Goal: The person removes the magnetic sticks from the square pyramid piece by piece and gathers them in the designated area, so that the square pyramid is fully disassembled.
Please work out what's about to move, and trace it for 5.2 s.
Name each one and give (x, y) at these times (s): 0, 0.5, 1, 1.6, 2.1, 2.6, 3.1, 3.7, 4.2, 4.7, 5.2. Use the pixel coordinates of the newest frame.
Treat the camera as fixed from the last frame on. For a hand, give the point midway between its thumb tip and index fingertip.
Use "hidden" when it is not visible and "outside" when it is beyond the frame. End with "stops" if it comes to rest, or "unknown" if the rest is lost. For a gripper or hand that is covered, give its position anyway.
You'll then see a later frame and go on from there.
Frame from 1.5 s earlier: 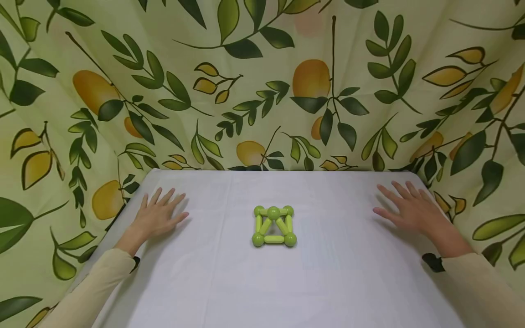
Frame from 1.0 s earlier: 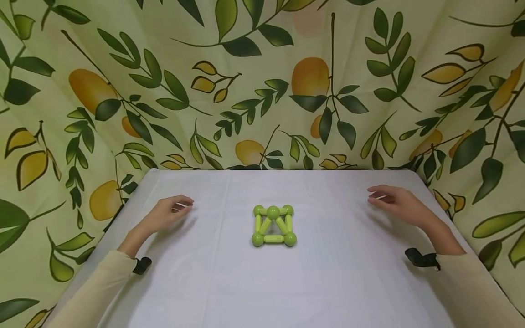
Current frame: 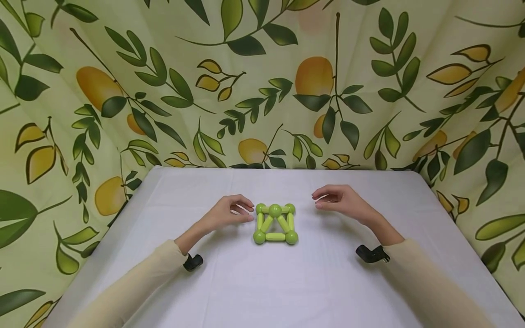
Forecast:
left hand: (254, 215) (268, 226) stops
right hand: (318, 203) (288, 208) (277, 213) stops

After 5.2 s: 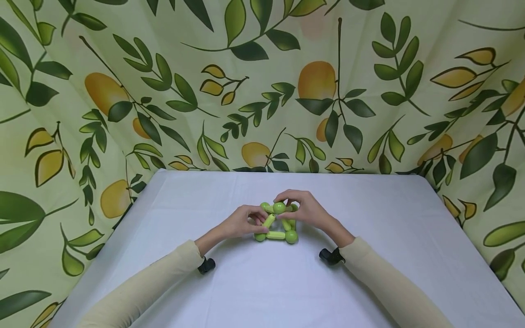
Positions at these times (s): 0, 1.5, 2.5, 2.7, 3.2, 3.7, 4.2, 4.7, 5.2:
green magnetic ball: (279, 209) (305, 199) (327, 183) (326, 181) stops
green magnetic stick: (285, 224) (285, 220) (290, 214) stops
right hand: (278, 212) (306, 202) (331, 182) (329, 180) (328, 180) (338, 178) (349, 190) (329, 204) (304, 201)

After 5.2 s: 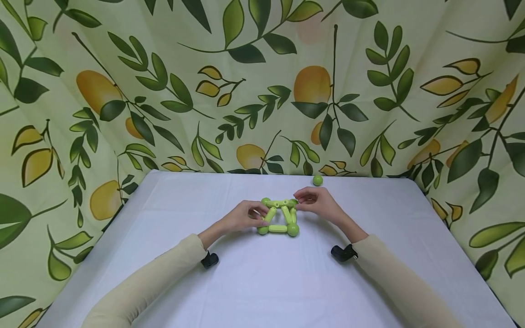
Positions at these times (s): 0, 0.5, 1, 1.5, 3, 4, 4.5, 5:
green magnetic stick: (289, 203) (289, 203) (290, 197) (299, 195) (340, 201) (350, 199) (354, 199) (357, 201)
right hand: (298, 203) (292, 206) (291, 202) (301, 200) (345, 205) (356, 200) (359, 201) (364, 204)

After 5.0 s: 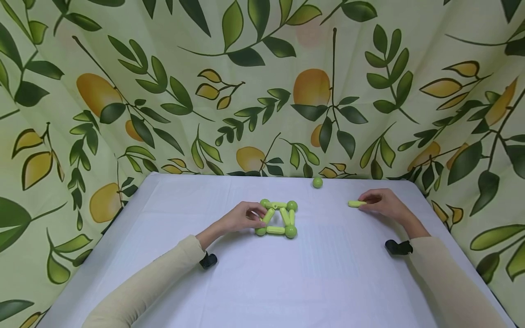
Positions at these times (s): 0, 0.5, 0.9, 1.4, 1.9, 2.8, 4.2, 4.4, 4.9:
green magnetic stick: (285, 217) (285, 217) (285, 217) (285, 217) (285, 217) (285, 216) (307, 208) (314, 208) (332, 210)
right hand: (364, 206) (365, 206) (367, 197) (338, 203) (309, 210) (287, 219) (309, 213) (317, 213) (338, 214)

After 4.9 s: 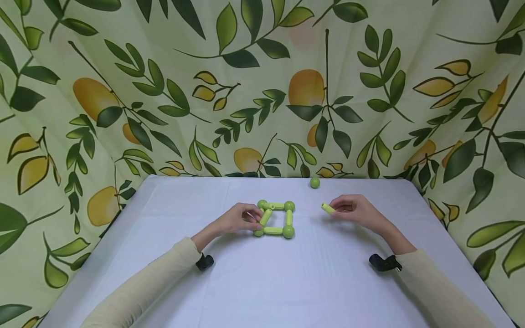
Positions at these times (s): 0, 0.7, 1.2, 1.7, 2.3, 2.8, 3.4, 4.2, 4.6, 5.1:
green magnetic stick: (329, 210) (350, 211) (359, 213) stops
right hand: (334, 214) (356, 214) (366, 216) (364, 216) (364, 216) (364, 214) (336, 204) (283, 214) (276, 215) (274, 217)

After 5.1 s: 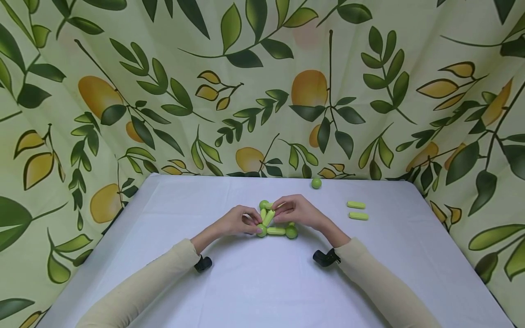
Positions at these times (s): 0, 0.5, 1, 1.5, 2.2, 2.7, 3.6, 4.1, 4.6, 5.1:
green magnetic stick: (268, 219) (269, 219) (269, 220) (269, 221) (280, 218) (295, 218) (336, 218) (354, 221) (363, 226) (362, 227)
right hand: (275, 216) (273, 219) (273, 220) (274, 221) (286, 218) (299, 219) (342, 222) (362, 224) (371, 228) (369, 230)

